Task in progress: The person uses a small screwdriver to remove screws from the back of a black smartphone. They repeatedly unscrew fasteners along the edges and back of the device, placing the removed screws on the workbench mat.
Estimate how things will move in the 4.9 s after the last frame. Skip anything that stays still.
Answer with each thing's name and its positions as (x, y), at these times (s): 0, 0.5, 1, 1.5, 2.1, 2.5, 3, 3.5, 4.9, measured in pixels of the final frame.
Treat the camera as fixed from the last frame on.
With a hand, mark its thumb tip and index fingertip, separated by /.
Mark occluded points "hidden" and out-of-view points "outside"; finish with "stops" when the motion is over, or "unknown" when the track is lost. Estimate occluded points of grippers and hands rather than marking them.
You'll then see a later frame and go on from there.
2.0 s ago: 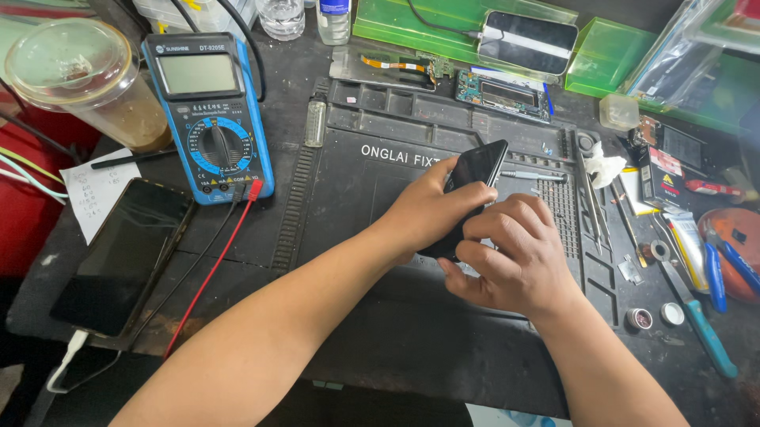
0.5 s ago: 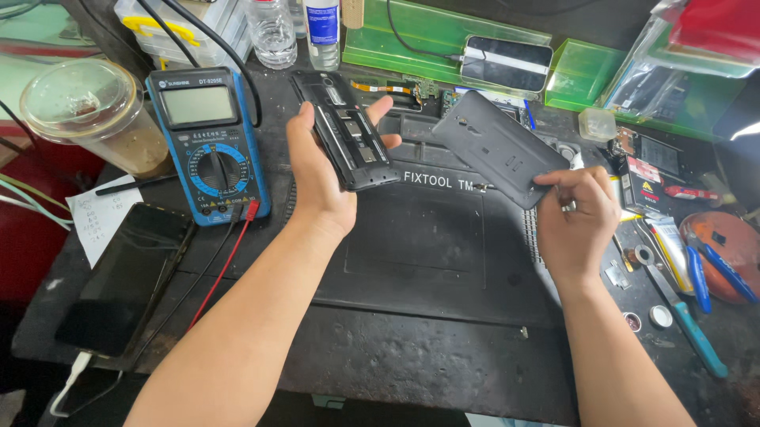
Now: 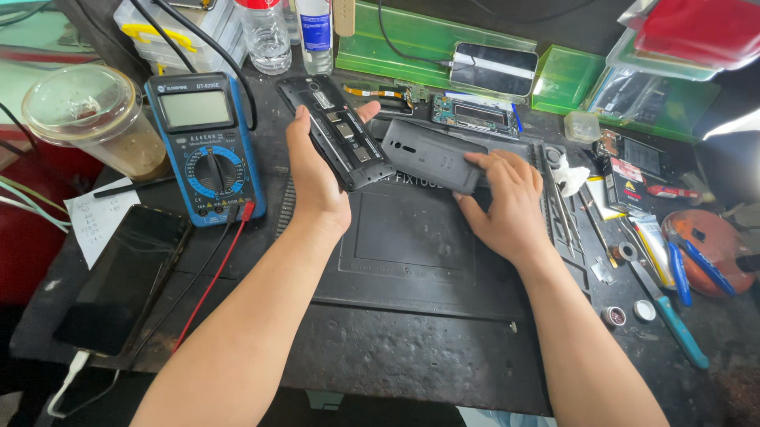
black smartphone body: (337, 133) (355, 145) (381, 160) (410, 192) (430, 202) (422, 198) (424, 201) (425, 207) (414, 262)
small gray screwdriver: (504, 188) (511, 188) (523, 174) (481, 194) (488, 189) (495, 189) (499, 187) (524, 164) (499, 195)
left hand: (302, 111)/(335, 101) (336, 127)/(356, 112) (338, 128)/(406, 121) (366, 146)/(440, 169) (396, 164)/(442, 152) (401, 167)/(432, 139) (407, 169)/(436, 140) (422, 166)/(446, 141) (418, 186)/(442, 216)
right hand: (462, 192)/(473, 170) (505, 197)/(506, 185) (529, 185)/(532, 169) (488, 200)/(480, 194) (478, 200)/(478, 191) (479, 199)/(480, 195) (479, 196)/(480, 193) (499, 183)/(493, 173) (468, 206)/(470, 202)

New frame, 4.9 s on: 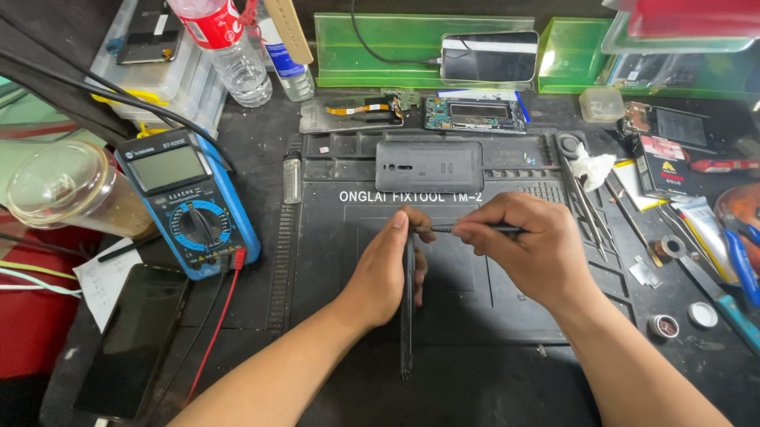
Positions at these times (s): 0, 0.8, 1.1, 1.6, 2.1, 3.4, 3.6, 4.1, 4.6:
black smartphone body: (408, 297) (400, 292) (399, 293) (400, 293) (401, 295) (402, 293) (401, 295) (373, 279) (391, 269)
small gray screwdriver: (477, 229) (465, 229) (470, 231) (471, 232) (474, 234) (475, 229) (475, 229) (465, 197) (471, 195)
left hand: (401, 213)/(436, 239) (391, 208)/(430, 231) (394, 210)/(431, 229) (396, 211)/(435, 233) (398, 212)/(437, 235) (399, 212)/(433, 238) (399, 211)/(432, 237) (392, 206)/(410, 166) (408, 198)/(417, 167)
right hand: (460, 228)/(462, 223) (456, 238)/(462, 191) (468, 231)/(471, 199) (465, 235)/(469, 188) (477, 225)/(475, 188) (472, 229)/(471, 222) (471, 229)/(470, 221) (460, 201)/(470, 209) (467, 195)/(483, 213)

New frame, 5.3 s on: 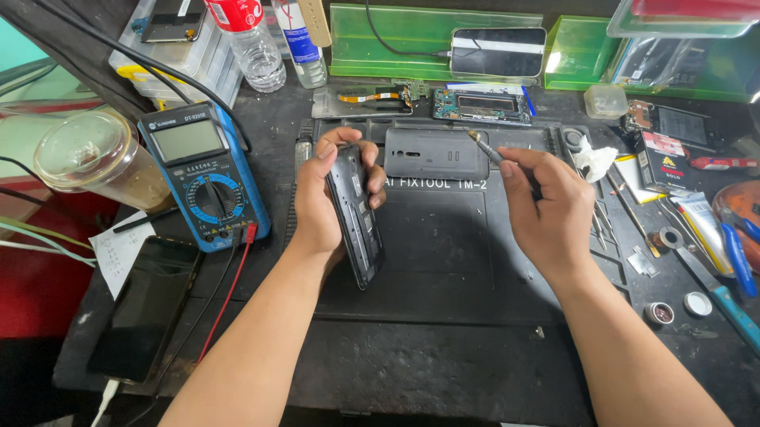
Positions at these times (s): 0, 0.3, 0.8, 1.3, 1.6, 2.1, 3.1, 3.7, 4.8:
black smartphone body: (355, 217) (365, 211) (397, 235) (397, 233) (397, 232) (394, 231) (395, 233) (430, 264) (407, 236)
small gray screwdriver: (501, 163) (492, 187) (489, 213) (498, 206) (499, 209) (497, 206) (496, 207) (482, 215) (495, 203)
left hand: (332, 150)/(355, 138) (334, 149)/(386, 135) (379, 166)/(448, 160) (374, 166)/(447, 163) (378, 168)/(447, 164) (378, 164)/(445, 164) (383, 168)/(444, 166) (484, 256)/(460, 212) (411, 196)/(439, 161)
right hand: (510, 155)/(505, 161) (493, 182)/(497, 177) (482, 206)/(492, 205) (493, 201)/(506, 205) (490, 202)/(505, 207) (490, 200)/(504, 204) (488, 200)/(501, 206) (478, 223)/(459, 206) (484, 193)/(497, 198)

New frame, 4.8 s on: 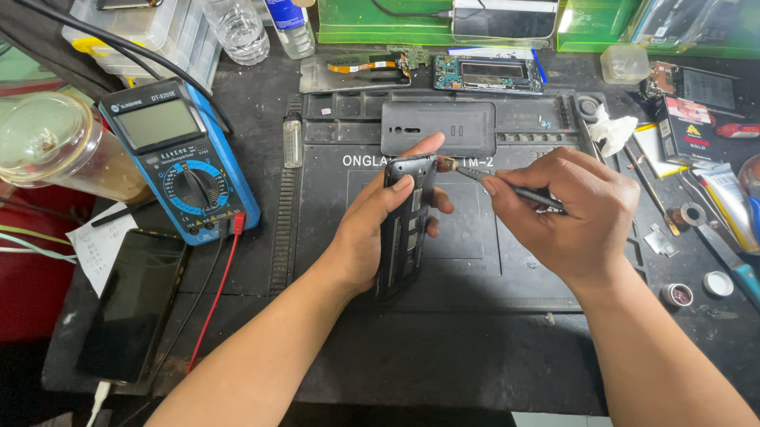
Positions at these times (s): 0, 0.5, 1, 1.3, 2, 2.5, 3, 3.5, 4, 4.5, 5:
black smartphone body: (406, 225) (415, 231) (418, 235) (416, 235) (412, 233) (410, 231) (411, 231) (408, 232) (403, 227) stops
small gray screwdriver: (503, 185) (503, 188) (505, 184) (508, 182) (499, 181) (498, 178) (499, 178) (498, 178) (507, 167) (504, 163) (501, 163)
left hand: (408, 181)/(439, 139) (431, 191)/(441, 138) (436, 186)/(450, 144) (434, 188)/(446, 145) (427, 180)/(440, 141) (424, 178)/(439, 141) (423, 180)/(439, 142) (419, 179)/(437, 141) (411, 172)/(423, 133) (417, 187)/(440, 134) (415, 184)/(436, 133)
right hand: (491, 174)/(505, 180) (493, 178)/(498, 185) (469, 197)/(490, 166) (485, 188)/(496, 144) (498, 175)/(490, 151) (481, 187)/(486, 154) (486, 180)/(490, 162) (483, 183)/(484, 168) (500, 165)/(498, 162) (501, 154)/(492, 163) (496, 156)/(488, 161)

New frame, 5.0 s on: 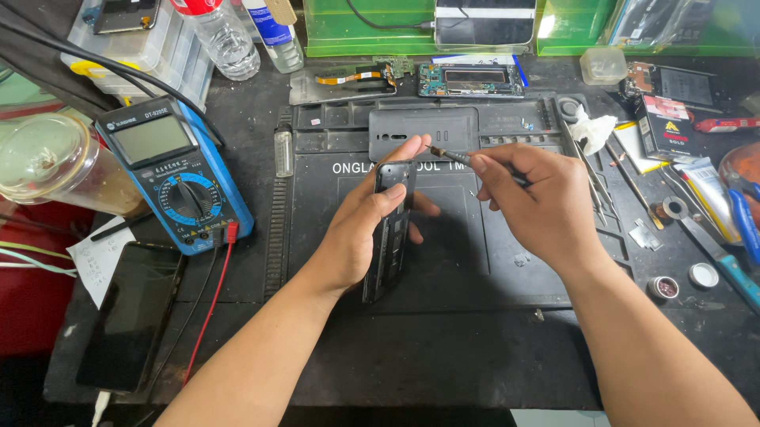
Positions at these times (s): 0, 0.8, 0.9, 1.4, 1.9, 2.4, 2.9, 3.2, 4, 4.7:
black smartphone body: (389, 231) (386, 210) (390, 215) (391, 220) (392, 222) (391, 230) (396, 248) stops
small gray screwdriver: (483, 166) (492, 167) (485, 173) (477, 192) (481, 198) (479, 203) (472, 204) (467, 200) (466, 198) (475, 204)
left hand: (398, 189)/(418, 140) (383, 144)/(402, 131) (371, 146)/(416, 138) (368, 154)/(429, 139) (362, 161)/(431, 144) (392, 172)/(432, 147) (399, 174)/(431, 171) (396, 170)/(428, 165) (392, 170)/(428, 166) (398, 170)/(434, 172)
right hand: (477, 160)/(472, 164) (483, 161)/(483, 155) (478, 171)/(484, 163) (471, 186)/(479, 182) (471, 196)/(485, 192) (462, 201)/(482, 201) (454, 211)/(450, 204) (453, 198)/(460, 201) (460, 189)/(474, 207) (450, 209)/(460, 157)

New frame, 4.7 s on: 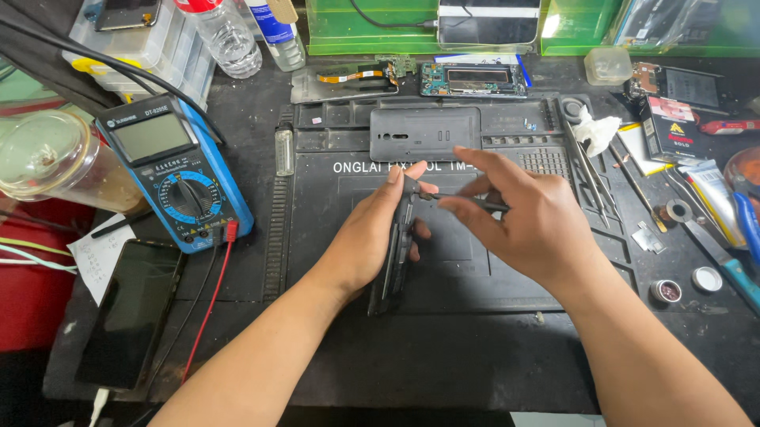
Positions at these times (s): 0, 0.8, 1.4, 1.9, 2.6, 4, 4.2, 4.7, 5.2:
black smartphone body: (395, 244) (391, 238) (392, 237) (398, 210) (375, 204) (389, 230) stops
small gray screwdriver: (473, 202) (472, 195) (478, 174) (493, 162) (465, 197) (440, 221) (439, 223) (439, 220) (444, 219)
left hand: (395, 167)/(432, 169) (385, 161)/(431, 165) (380, 163)/(432, 144) (397, 138)/(420, 131) (344, 146)/(401, 127) (367, 159)/(417, 148) (377, 162)/(425, 160) stops
right hand: (448, 207)/(458, 154) (464, 189)/(465, 186) (465, 175)/(469, 164) (479, 158)/(484, 152) (460, 197)/(459, 190) (432, 222)/(436, 219) (426, 231)/(434, 214) (421, 231)/(428, 216) (422, 227)/(441, 215)

